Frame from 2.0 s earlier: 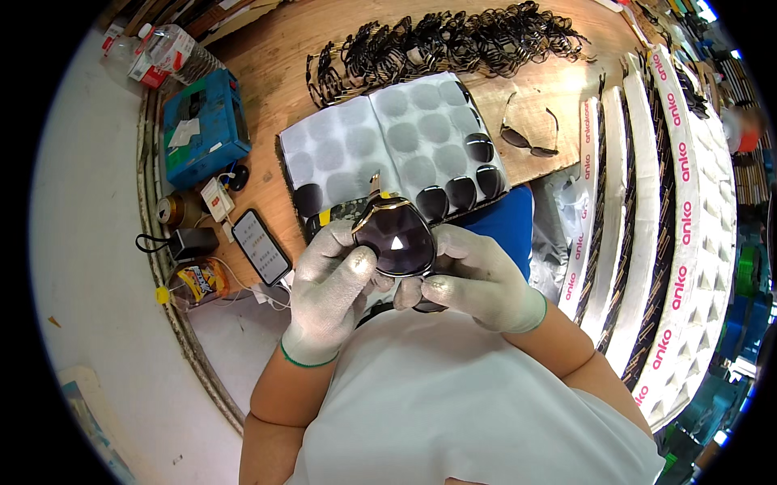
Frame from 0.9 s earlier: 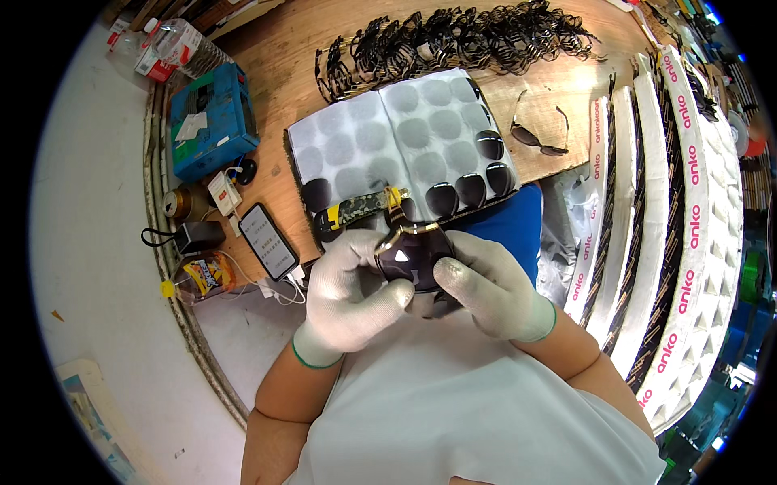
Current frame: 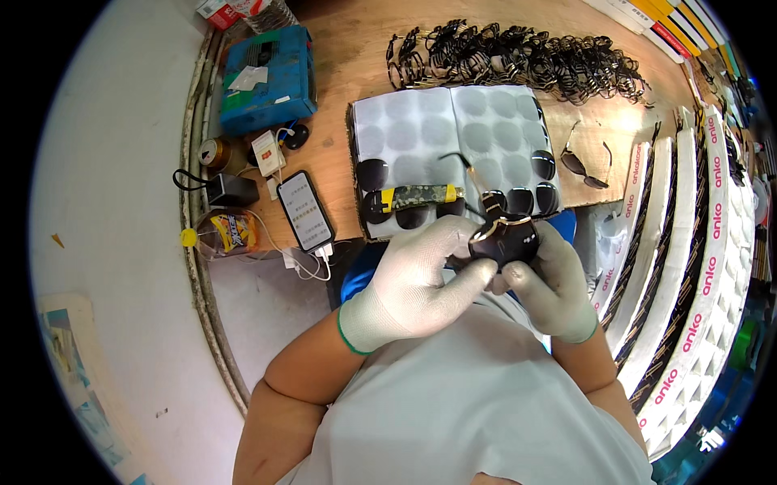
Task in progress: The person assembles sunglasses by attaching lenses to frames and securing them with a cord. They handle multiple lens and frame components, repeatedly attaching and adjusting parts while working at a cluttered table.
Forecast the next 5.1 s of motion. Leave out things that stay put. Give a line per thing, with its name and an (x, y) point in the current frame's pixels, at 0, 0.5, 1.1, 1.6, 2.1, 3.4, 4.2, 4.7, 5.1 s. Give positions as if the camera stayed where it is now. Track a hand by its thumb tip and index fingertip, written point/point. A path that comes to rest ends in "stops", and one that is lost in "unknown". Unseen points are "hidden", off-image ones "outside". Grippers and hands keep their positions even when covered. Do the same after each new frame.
black and gold sunglasses: (503, 238) (470, 238) (569, 169) (572, 171) (579, 170) stops
black and gold sunglasses frame: hidden hidden hidden (386, 64) (337, 30) (496, 263) (455, 248) (449, 245) (483, 276)
dark sunglass lens: hidden hidden hidden hidden hidden (488, 273) (446, 256) (444, 250) (475, 284)
left hand: (489, 278)/(485, 262) (470, 267)/(455, 242) (470, 208)/(473, 179) (388, 64)/(380, 71) (350, 42)/(344, 38) (472, 297)/(484, 284) (432, 279)/(452, 271) (435, 274)/(441, 267) (457, 308)/(464, 292)
right hand: (506, 272)/(497, 247) (477, 271)/(465, 237) (576, 183)/(576, 169) (578, 177)/(578, 156) (363, 190)/(379, 169) (522, 263)/(489, 257) (480, 268)/(470, 273) (472, 253)/(475, 273) (505, 303)/(503, 300)

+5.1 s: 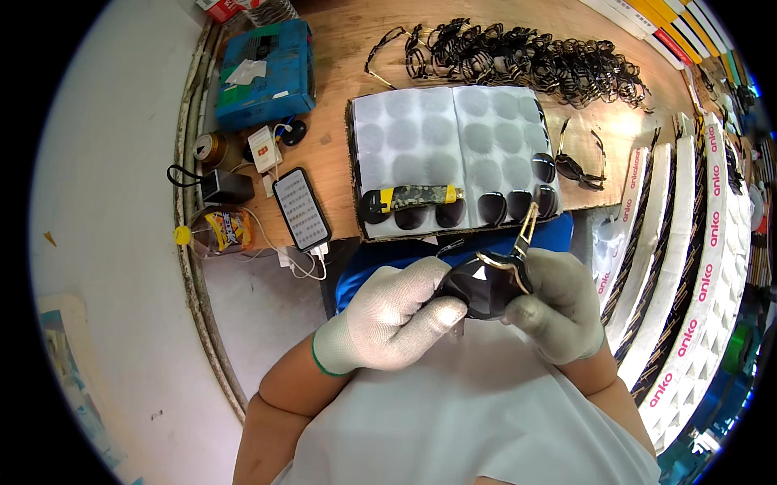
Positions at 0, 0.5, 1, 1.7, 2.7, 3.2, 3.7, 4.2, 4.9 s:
black and gold sunglasses frame: (488, 283) (483, 290) (458, 282) (441, 257) (439, 257) (449, 260) (585, 192) (597, 193) (542, 283)
dark sunglass lens: (480, 291) (476, 298) (453, 289) (438, 263) (436, 263) (447, 265) (590, 219) (601, 222) (542, 295)
left hand: (461, 316)/(467, 298) (455, 325)/(471, 307) (465, 312)/(450, 284) (445, 284)/(435, 240) (447, 284)/(437, 229) (442, 294)/(447, 235) (533, 152)/(522, 140) (535, 178)/(519, 162) (535, 247)/(540, 200)
right hand: (511, 311)/(507, 307) (514, 306)/(502, 304) (485, 290)/(486, 296) (468, 277)/(459, 284) (479, 280)/(465, 286) (480, 282)/(505, 203) (599, 236)/(586, 238) (622, 234)/(592, 241) (563, 311)/(564, 310)

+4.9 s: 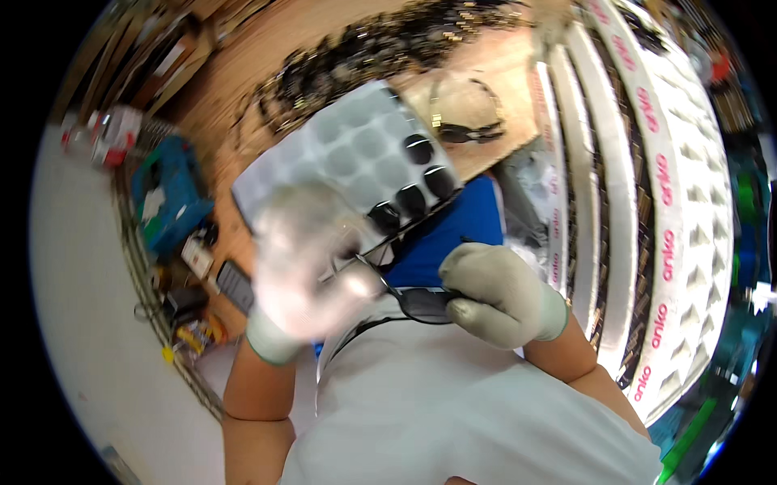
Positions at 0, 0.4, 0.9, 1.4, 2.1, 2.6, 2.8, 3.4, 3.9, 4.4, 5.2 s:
black and gold sunglasses frame: (407, 298) (401, 340) (417, 306) (515, 172) (417, 241) (352, 293) (339, 291) (336, 300) (342, 298) (327, 309) (310, 277)
dark sunglass lens: (425, 304) (413, 338) (426, 306) (500, 200) hidden hidden hidden hidden hidden hidden hidden
dark sunglass lens: (419, 149) (419, 149) (419, 149) (422, 151) (396, 249) (353, 298) (343, 297) (337, 308) (343, 305) (326, 318) (307, 286)
left hand: (378, 268)/(359, 220) (381, 353)/(375, 353) (390, 299)/(386, 288) (431, 163)/(395, 152) (386, 263)/(375, 246) (328, 305)/(341, 287) (319, 306)/(333, 292) (314, 322)/(331, 299) (322, 312)/(341, 299) (307, 330)/(326, 320) (314, 319)/(304, 301)
right hand: (456, 313)/(463, 307) (409, 346)/(421, 335) (438, 306)/(451, 294) (497, 216)/(507, 151) (432, 273)/(414, 243) (379, 311)/(361, 312) (371, 305)/(356, 310) (365, 310)/(352, 321) (367, 311)/(363, 315) (347, 329)/(339, 321) (339, 307)/(344, 291)

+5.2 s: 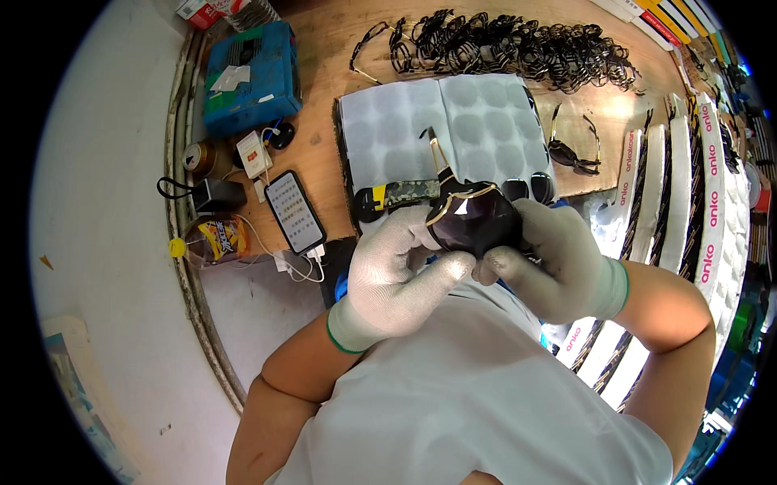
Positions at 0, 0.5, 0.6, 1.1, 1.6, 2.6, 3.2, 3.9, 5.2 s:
black and gold sunglasses: (571, 159) (571, 159) (571, 159) (571, 159) (571, 159) (562, 147) (710, 54) (733, 177) hidden
black and gold sunglasses: (569, 154) (569, 154) (569, 154) (569, 154) (569, 154) (561, 142) (709, 48) (733, 172) hidden
black and gold sunglasses frame: (474, 218) (471, 238) (478, 257) (576, 182) (555, 164) (550, 154) (691, 54) (727, 181) hidden
dark sunglass lens: (477, 226) (475, 243) (482, 263) hidden hidden hidden hidden hidden hidden
left hand: (460, 263)/(457, 240) (457, 272)/(453, 250) (460, 283)/(459, 260) (481, 240)/(487, 216) (474, 236)/(473, 216) (459, 279)/(459, 259) (477, 249)/(478, 235) (499, 254)/(496, 242) (368, 302)/(367, 280)
right hand: (492, 259)/(497, 246) (480, 284)/(456, 243) (475, 293)/(451, 245) (581, 192)/(583, 164) (566, 174)/(565, 157) (556, 165)/(562, 151) (702, 78)/(704, 62) (729, 193)/(733, 178) (422, 189)/(406, 171)

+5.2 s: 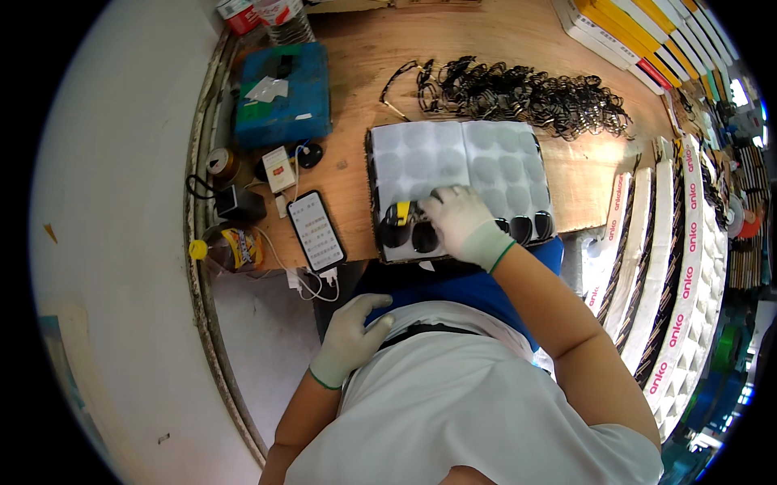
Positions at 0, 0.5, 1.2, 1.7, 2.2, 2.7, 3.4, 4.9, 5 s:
black and gold sunglasses frame: (396, 85) (396, 85) (396, 85) (387, 83) (366, 23) (468, 246) (472, 282) stops
camouflage and yellow utility knife: (419, 211) (429, 175) stops
dark sunglass lens: (460, 235) (460, 235) (459, 240) (487, 252) (475, 264) (488, 272) (480, 285) (474, 284) (472, 287)
left hand: (390, 320)/(386, 300) (376, 331)/(373, 313) (425, 295)/(418, 280) (384, 72)/(358, 82) (396, 56)/(360, 29) (465, 278)/(473, 260) (468, 305)/(476, 295) (462, 302)/(462, 298) (461, 306)/(458, 302)
right hand: (440, 221)/(427, 203) (475, 227)/(468, 208) (462, 250)/(465, 234) (494, 264)/(489, 247) (485, 269)/(477, 257) (499, 283)/(501, 255) (503, 279)/(481, 276) (499, 282)/(489, 298) (497, 283)/(489, 299)

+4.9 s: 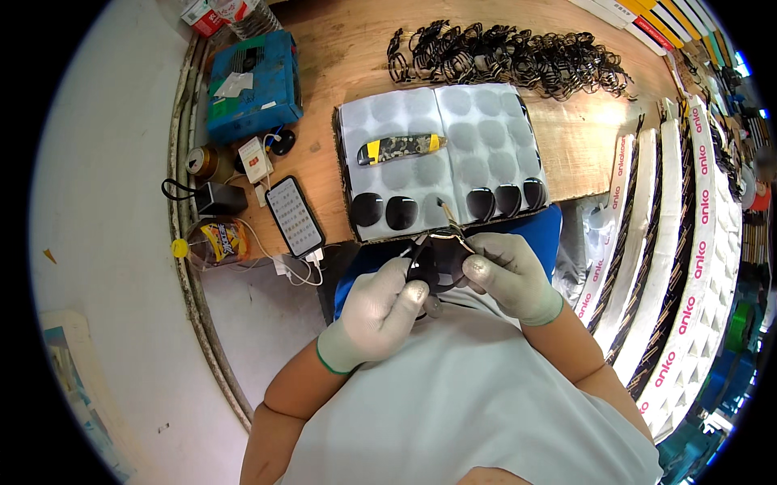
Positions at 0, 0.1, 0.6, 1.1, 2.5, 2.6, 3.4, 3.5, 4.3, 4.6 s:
black and gold sunglasses frame: (439, 257) (438, 261) (466, 259) (474, 241) (484, 224) (490, 222) (453, 264) (455, 264) (459, 268) (463, 265)
dark sunglass lens: (435, 264) (433, 268) (460, 266) (468, 248) hidden hidden hidden hidden hidden hidden
dark sunglass lens: (481, 204) (481, 204) (481, 204) (481, 204) (472, 252) (481, 244) (462, 273) (463, 273) (458, 279) (466, 274)
left hand: (423, 284)/(429, 279) (423, 290)/(425, 284) (443, 285)/(446, 275) (469, 276)/(464, 223) (423, 239)/(408, 229) (362, 218)/(340, 213) (439, 266)/(455, 258) (436, 271)/(454, 263) (437, 278)/(451, 276) (447, 286)/(457, 282)
right hand: (467, 261)/(461, 278) (465, 262)/(461, 280) (483, 278)/(480, 283) (481, 270)/(465, 259) (486, 268)/(485, 245) (488, 263)/(487, 243) (472, 287)/(455, 290) (476, 284)/(455, 291) (479, 291)/(469, 296) (483, 281)/(473, 291)

